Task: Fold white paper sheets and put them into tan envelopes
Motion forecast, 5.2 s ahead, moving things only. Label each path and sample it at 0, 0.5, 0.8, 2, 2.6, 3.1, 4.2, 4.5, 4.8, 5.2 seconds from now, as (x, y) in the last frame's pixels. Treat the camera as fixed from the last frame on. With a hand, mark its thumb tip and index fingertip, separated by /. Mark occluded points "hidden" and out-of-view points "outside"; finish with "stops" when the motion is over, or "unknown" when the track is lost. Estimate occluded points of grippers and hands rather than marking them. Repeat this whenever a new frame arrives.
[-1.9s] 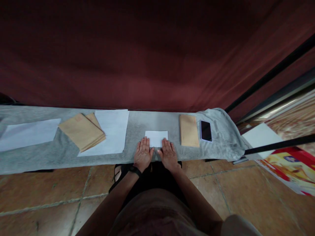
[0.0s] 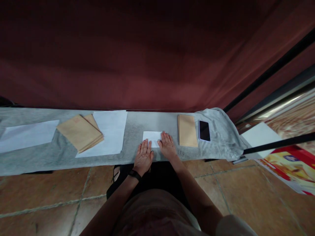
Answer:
left hand: (151, 153)/(150, 143) (164, 145)/(165, 138) (165, 142)/(166, 135) (155, 144)/(150, 134) (156, 145)/(151, 134) (148, 143)/(145, 135) (159, 141)/(157, 133) (156, 143)/(154, 135) stops
right hand: (159, 142)/(162, 134) (163, 151)/(163, 141) (162, 150)/(164, 142) (162, 142)/(163, 135) (161, 144)/(161, 136) (165, 145)/(165, 138) (166, 145)/(166, 138) (166, 145)/(165, 138) (160, 144)/(160, 137) (161, 140)/(162, 132)

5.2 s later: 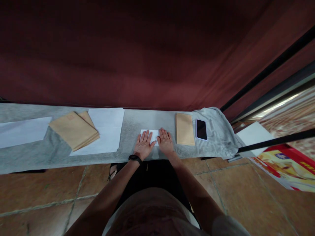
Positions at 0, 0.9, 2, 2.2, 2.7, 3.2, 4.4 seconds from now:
left hand: (154, 142)/(151, 133) (152, 142)/(149, 133) (161, 140)/(163, 133) (161, 139)/(162, 132) (162, 140)/(163, 133) (158, 140)/(154, 131) (143, 141)/(143, 135)
right hand: (158, 138)/(159, 131) (163, 144)/(161, 137) stops

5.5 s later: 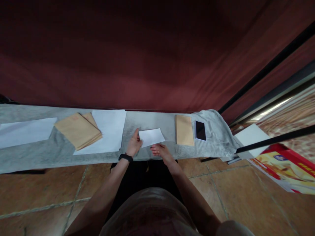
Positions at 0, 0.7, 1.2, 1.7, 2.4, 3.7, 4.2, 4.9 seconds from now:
left hand: (141, 141)/(138, 129) (153, 148)/(150, 139) (151, 150)/(147, 140) (149, 151)/(149, 142) (148, 151)/(147, 140) (151, 142)/(146, 133) (146, 144)/(145, 135) (143, 153)/(146, 146)
right hand: (154, 144)/(152, 146) (153, 148)/(152, 140) (153, 149)/(152, 140) (150, 144)/(149, 137) (152, 139)/(153, 132) (154, 140)/(157, 133) stops

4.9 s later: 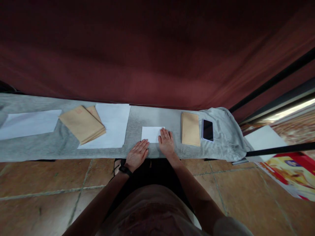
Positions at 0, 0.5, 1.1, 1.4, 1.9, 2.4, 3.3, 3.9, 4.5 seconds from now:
left hand: (147, 151)/(150, 143) (146, 151)/(149, 144) (146, 151)/(150, 144) (146, 151)/(150, 144) (146, 151)/(150, 144) (146, 151)/(150, 143) (152, 149)/(152, 141) (162, 140)/(159, 131) (153, 140)/(149, 131)
right hand: (159, 138)/(160, 131) (145, 141)/(143, 136) (147, 135)/(148, 128) (153, 135)/(154, 127) (160, 135)/(163, 128) (146, 148)/(149, 138) (159, 148)/(162, 138) stops

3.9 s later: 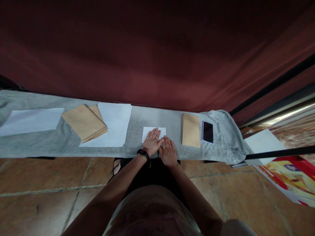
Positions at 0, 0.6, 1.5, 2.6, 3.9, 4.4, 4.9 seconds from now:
left hand: (162, 140)/(160, 132) (154, 140)/(150, 131) (153, 140)/(150, 131) (157, 138)/(157, 130) (150, 149)/(152, 141) stops
right hand: (160, 148)/(162, 139) (159, 148)/(163, 139) (157, 138)/(159, 130) (161, 139)/(164, 131) (157, 138)/(158, 131) (149, 139)/(151, 131) (158, 138)/(161, 130)

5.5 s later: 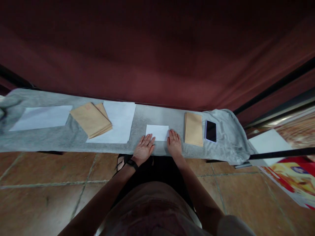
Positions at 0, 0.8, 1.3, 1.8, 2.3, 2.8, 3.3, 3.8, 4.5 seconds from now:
left hand: (154, 146)/(155, 138) (163, 136)/(162, 129) (165, 137)/(166, 129) (156, 138)/(155, 129) (156, 138)/(154, 129) (157, 139)/(154, 129) (157, 139)/(154, 129) (156, 139)/(153, 129) (148, 139)/(146, 131)
right hand: (169, 139)/(169, 131) (169, 141)/(166, 135) (169, 141)/(166, 135) (169, 141)/(166, 135) (160, 137)/(160, 130) (163, 135)/(167, 128) (160, 139)/(161, 132) (162, 142)/(163, 134) (165, 143)/(167, 135)

